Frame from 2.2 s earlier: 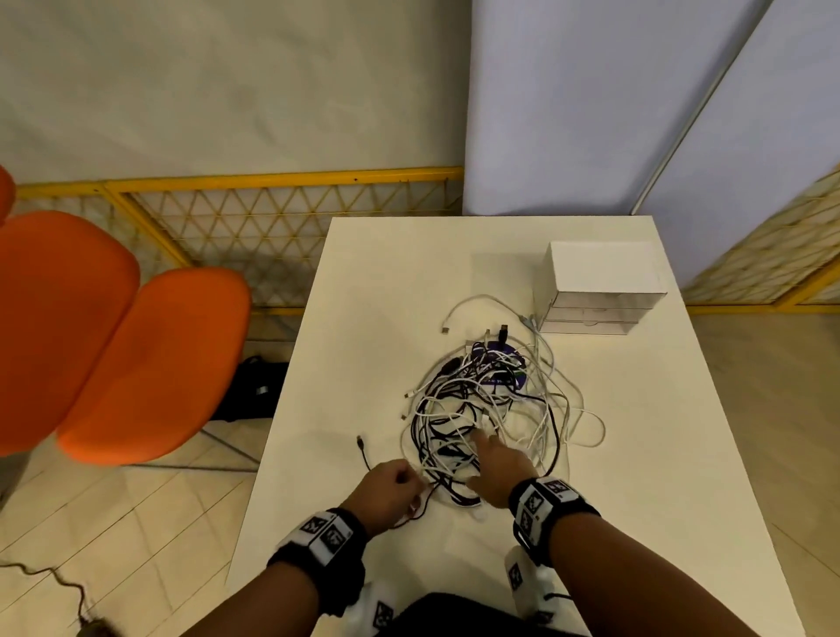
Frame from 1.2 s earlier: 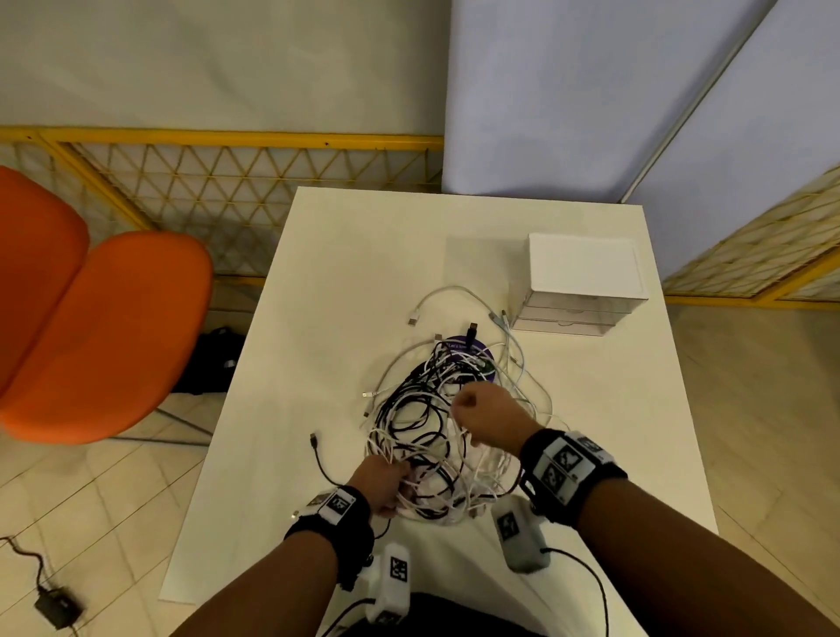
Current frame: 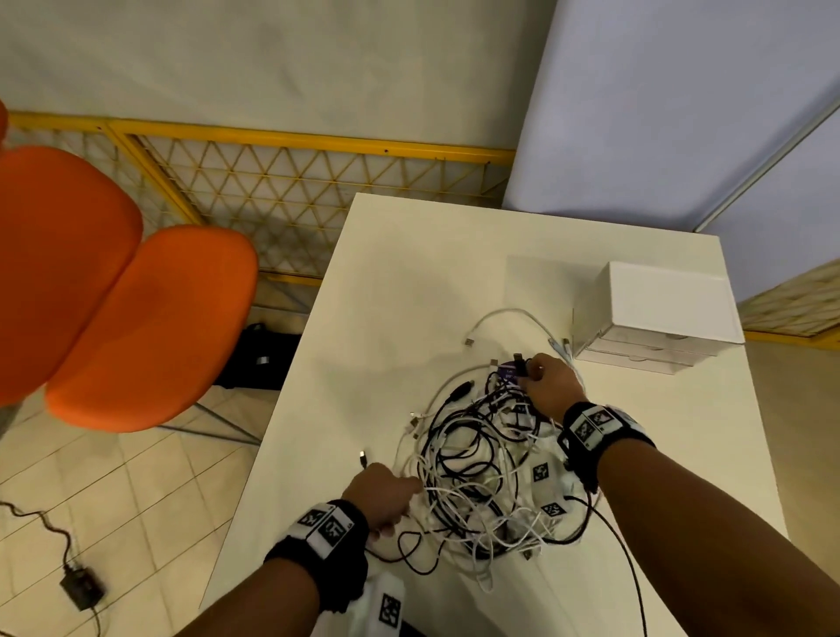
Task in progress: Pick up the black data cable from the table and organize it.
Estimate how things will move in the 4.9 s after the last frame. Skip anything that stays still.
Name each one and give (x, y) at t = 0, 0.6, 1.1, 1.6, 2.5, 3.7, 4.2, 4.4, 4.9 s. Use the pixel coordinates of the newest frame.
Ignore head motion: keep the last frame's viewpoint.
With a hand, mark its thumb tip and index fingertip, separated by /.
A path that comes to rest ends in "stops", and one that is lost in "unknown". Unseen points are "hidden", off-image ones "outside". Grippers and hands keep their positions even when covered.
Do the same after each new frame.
thick black USB cable: (520, 368) (525, 425) (541, 428) (554, 395) (458, 383) (484, 460) (457, 418) (568, 428) (576, 448)
tangle of white cables: (486, 466) (526, 504) (531, 523) (545, 531) (509, 477) (512, 476) (507, 484) (507, 497) (522, 527)
left hand: (423, 484)/(404, 507) (535, 435)/(515, 415) (510, 423)/(506, 386) (563, 405)/(570, 443) (479, 321)/(487, 371) (577, 449)/(520, 476) (523, 401)/(481, 423) (510, 452)/(502, 464) (556, 474)/(551, 458)
right hand: (522, 381)/(531, 381) (532, 420)/(530, 436) (543, 432)/(533, 438) (550, 445)/(550, 424) (539, 474)/(537, 472) (519, 486)/(524, 493) (521, 485)/(545, 508) (528, 468)/(547, 500) (537, 468)/(530, 488)

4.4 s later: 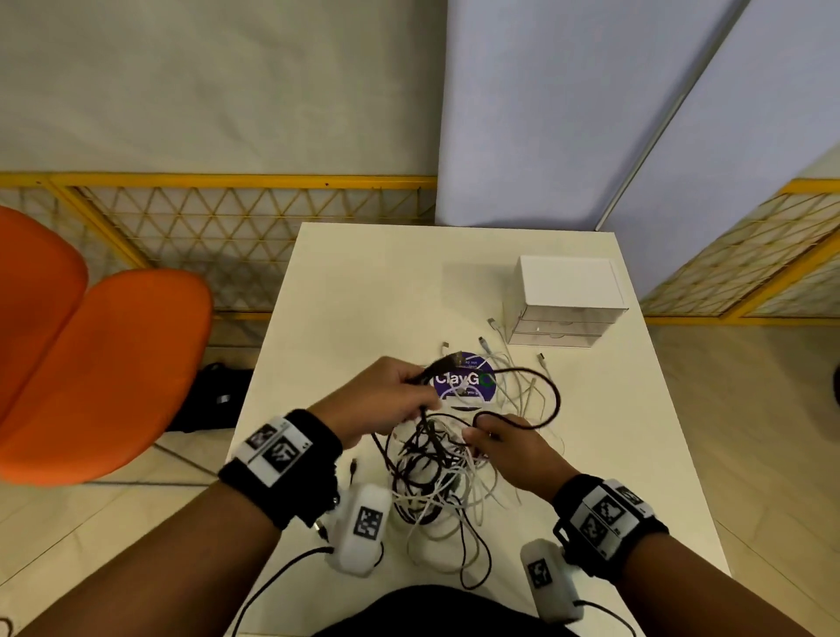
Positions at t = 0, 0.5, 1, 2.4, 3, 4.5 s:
thick black USB cable: (486, 381) (496, 398) (482, 352) (471, 387) (438, 311) (408, 342)
tangle of white cables: (449, 453) (459, 469) (461, 457) (467, 472) (465, 472) (453, 448)
left hand: (439, 403)/(431, 409) (483, 422)/(480, 413) (466, 373)/(457, 390) (471, 416)/(460, 426) (452, 323)/(416, 329) (438, 355)/(440, 374)
right hand: (465, 427)/(483, 451) (469, 421)/(463, 436) (459, 449)/(479, 459) (460, 444)/(470, 451) (471, 471)/(482, 481) (452, 432)/(455, 442)

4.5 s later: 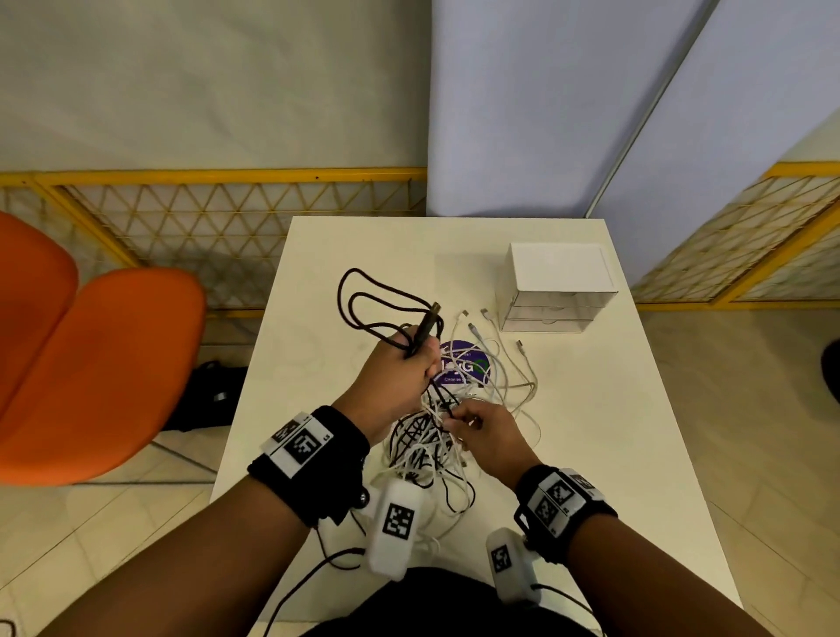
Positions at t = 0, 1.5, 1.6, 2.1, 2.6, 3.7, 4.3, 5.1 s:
thick black USB cable: (400, 328) (385, 364) (386, 360) (401, 359) (501, 350) (423, 371) (491, 414) hidden
left hand: (430, 338)/(432, 356) (407, 376)/(413, 391) (408, 365)/(414, 381) (427, 371)/(431, 387) (414, 363)/(425, 368) (302, 286)/(315, 329) (485, 347)/(496, 353) unknown
right hand: (447, 417)/(450, 426) (462, 423)/(477, 434) (482, 432)/(487, 442) (440, 417)/(438, 405) (610, 319)/(596, 356) (484, 376)/(528, 399) (498, 364)/(537, 392) unknown

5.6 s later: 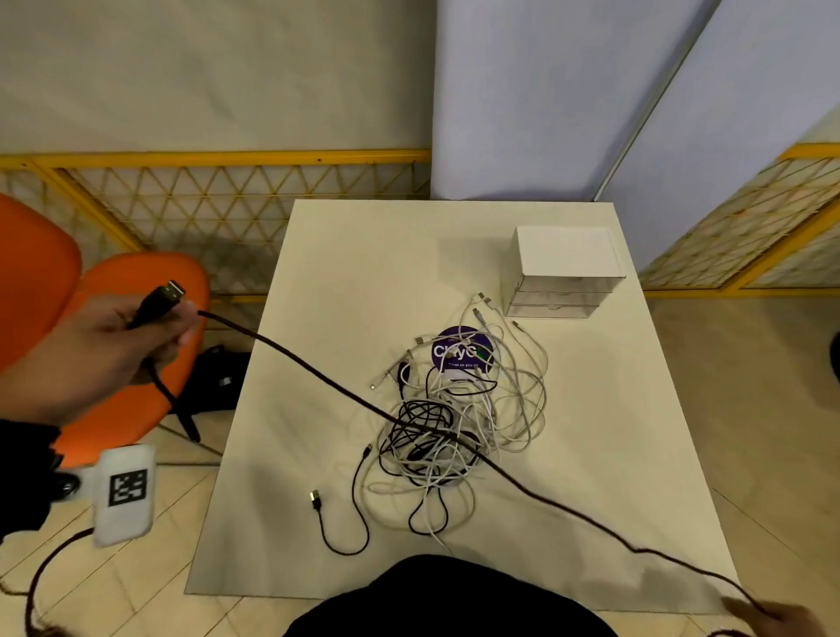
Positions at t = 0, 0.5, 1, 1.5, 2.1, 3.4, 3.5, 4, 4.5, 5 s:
thick black USB cable: hidden hidden (239, 583) (174, 622) (283, 491) (359, 513) (356, 506) (300, 465) (311, 453) (376, 388)
short black USB cable: (348, 525) (348, 525) (348, 525) (344, 497) (263, 450) (295, 466) (278, 470) (271, 444) (274, 432) (370, 313)
black cable with large plug: (425, 437) (425, 437) (425, 437) (425, 437) (425, 437) (425, 437) (425, 437) (406, 427) (405, 409) (398, 411)

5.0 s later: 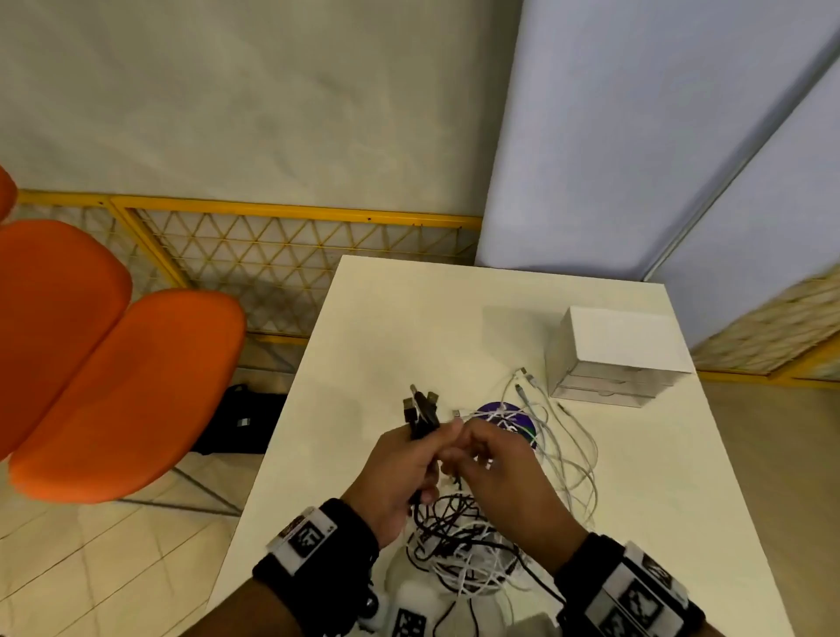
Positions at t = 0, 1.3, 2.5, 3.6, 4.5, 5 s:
thick black USB cable: (427, 486) (413, 557) (406, 557) (466, 563) (491, 538) hidden
short black USB cable: (432, 405) hidden hidden (468, 512) (443, 634) hidden
black cable with large plug: (446, 512) (460, 467) (439, 451) (462, 506) (557, 419) hidden
left hand: (462, 422)/(463, 444) (450, 430)/(406, 472) (450, 437)/(426, 478) (488, 450)/(471, 467) (412, 371)/(427, 399) unknown
right hand: (444, 453)/(448, 461) (468, 469)/(479, 496) (456, 471)/(464, 498) (472, 463)/(465, 475) (724, 443)/(704, 468) unknown

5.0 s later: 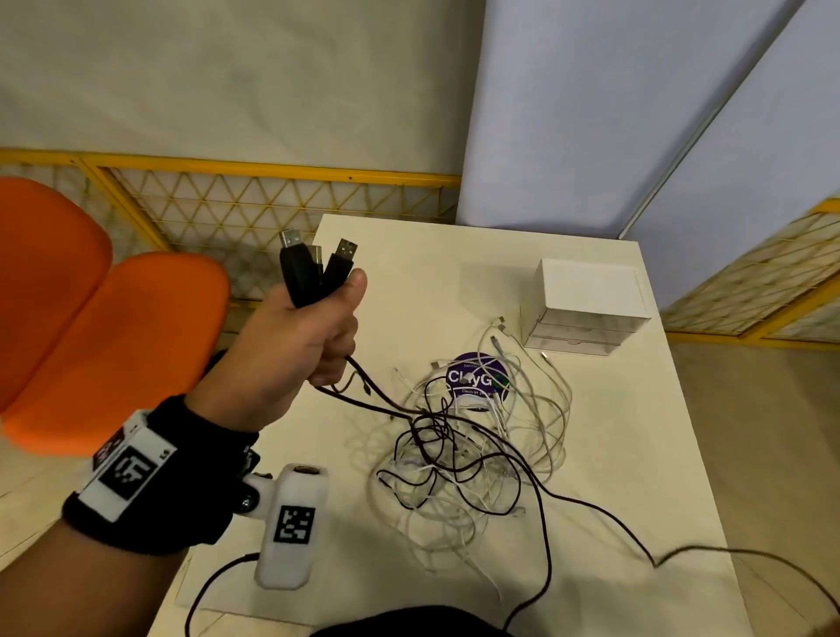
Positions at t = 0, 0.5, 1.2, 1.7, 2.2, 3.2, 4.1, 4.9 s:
thick black USB cable: hidden hidden (403, 372) (451, 404) hidden hidden (391, 473) (406, 448)
short black USB cable: hidden hidden (312, 251) (271, 237) hidden hidden (352, 448) hidden
black cable with large plug: hidden hidden (424, 378) (458, 408) hidden hidden (391, 473) (406, 435)
thin black audio cable: (440, 473) (440, 473) (440, 473) (440, 473) (440, 473) (440, 473) (440, 445) (437, 431)

